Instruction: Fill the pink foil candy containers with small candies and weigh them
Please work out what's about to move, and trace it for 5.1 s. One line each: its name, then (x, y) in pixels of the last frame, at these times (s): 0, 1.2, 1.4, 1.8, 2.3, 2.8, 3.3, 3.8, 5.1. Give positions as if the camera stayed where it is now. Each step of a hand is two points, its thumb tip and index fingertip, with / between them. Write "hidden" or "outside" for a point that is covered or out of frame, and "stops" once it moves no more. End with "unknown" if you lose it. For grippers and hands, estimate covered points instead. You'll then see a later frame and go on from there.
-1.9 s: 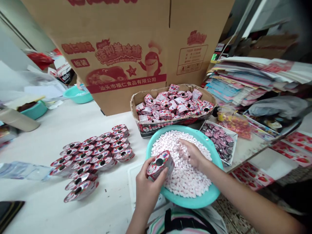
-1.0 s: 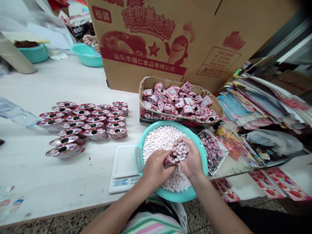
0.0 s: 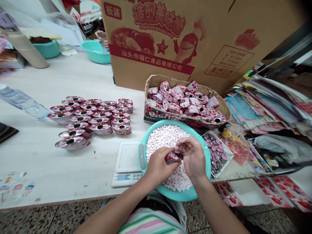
pink foil candy container: (174, 157) (168, 150) (168, 153) (166, 154) (172, 158) (174, 160) (164, 158) (124, 151) (130, 154)
handful of small pale pink candies: hidden hidden hidden hidden (198, 144) (184, 149) hidden hidden hidden
left hand: (179, 164)/(179, 151) (173, 157)/(169, 145) (171, 158)/(170, 146) (169, 158)/(167, 147) (171, 164)/(174, 152) (175, 168)/(180, 156) (167, 165)/(163, 150) (129, 154)/(122, 147) (122, 170)/(115, 157)
right hand: (190, 138)/(182, 143) (180, 152)/(177, 147) (171, 163)/(170, 154) (178, 147)/(177, 155) (201, 131)/(198, 140) (190, 137)/(185, 148) (208, 136)/(204, 149) (200, 149)/(197, 159) (189, 153)/(185, 159)

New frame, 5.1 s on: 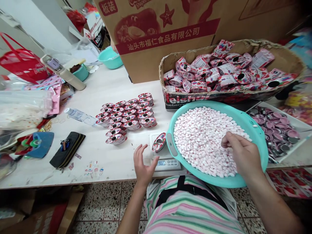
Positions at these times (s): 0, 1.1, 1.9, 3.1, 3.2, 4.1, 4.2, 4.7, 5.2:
pink foil candy container: (159, 142) (182, 118) (182, 117) (146, 137) (150, 138) (183, 123) (183, 121) (181, 116) (163, 117)
left hand: (156, 156)/(147, 145) (174, 124)/(179, 112) (173, 124)/(181, 113) (149, 142)/(141, 134) (152, 143)/(146, 134) (174, 127)/(181, 117) (173, 126)/(180, 117) (172, 122)/(178, 113) (165, 124)/(159, 116)
right hand: (227, 134)/(223, 141) (224, 140)/(219, 144) (223, 141)/(219, 146) (223, 144)/(221, 149) (224, 145)/(222, 149) (227, 145)/(223, 150) stops

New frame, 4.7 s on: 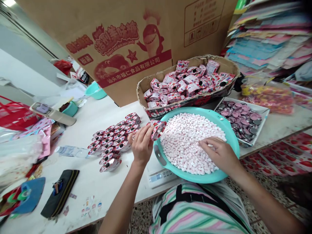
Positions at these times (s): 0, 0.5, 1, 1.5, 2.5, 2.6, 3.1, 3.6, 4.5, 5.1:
pink foil candy container: (157, 130) (145, 134) (141, 159) (151, 160) stops
left hand: (152, 137)/(154, 128) (147, 139)/(142, 134) (145, 162)/(139, 157) (152, 168)/(138, 160) (144, 188)/(140, 180) (144, 189)/(139, 181) (144, 189)/(141, 182) (144, 189)/(142, 182) (145, 189)/(143, 183) (124, 177)/(124, 169)
right hand: (201, 144)/(201, 149) (203, 144)/(201, 149) (197, 147)/(198, 151) (198, 150)/(199, 151) (179, 152)/(179, 149) (173, 152)/(172, 148) (173, 152)/(173, 150) (175, 151)/(175, 152) (166, 148)/(167, 146) (209, 141)/(208, 140)

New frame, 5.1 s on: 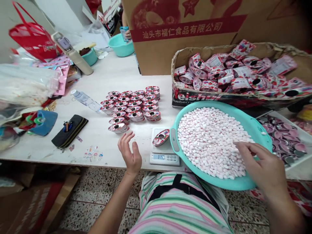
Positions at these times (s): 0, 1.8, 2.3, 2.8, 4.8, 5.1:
pink foil candy container: hidden hidden hidden (219, 45) (215, 135) (212, 135)
left hand: (134, 143)/(135, 135) (187, 82)/(187, 74) (203, 70)/(201, 59) (214, 55)/(215, 45) (214, 142)/(218, 131) (214, 141)/(216, 130)
right hand: (240, 147)/(236, 145) (230, 144)/(225, 146) unknown

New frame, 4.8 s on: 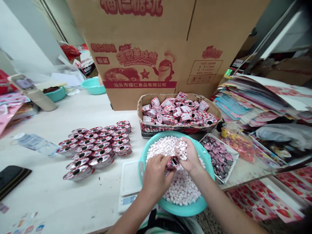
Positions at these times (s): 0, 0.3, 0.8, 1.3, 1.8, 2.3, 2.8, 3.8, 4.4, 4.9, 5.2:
pink foil candy container: (172, 164) (170, 164) (168, 163) stops

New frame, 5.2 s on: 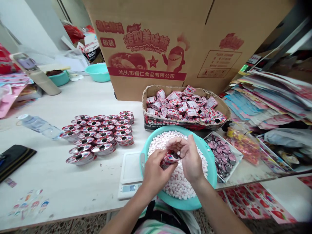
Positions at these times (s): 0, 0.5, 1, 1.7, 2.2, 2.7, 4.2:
pink foil candy container: (171, 159) (170, 159) (149, 154) (120, 165) (133, 165) stops
left hand: (175, 164)/(173, 155) (172, 164)/(170, 151) (151, 158)/(145, 148) (125, 169)/(117, 162) (136, 170)/(130, 163) (116, 175)/(115, 167) (152, 182)/(153, 192)
right hand: (191, 136)/(170, 145) (201, 144)/(185, 140) (184, 159)/(182, 157) (184, 163)/(183, 161) (183, 164)/(182, 162) (183, 164)/(183, 163) (170, 171)/(171, 172)

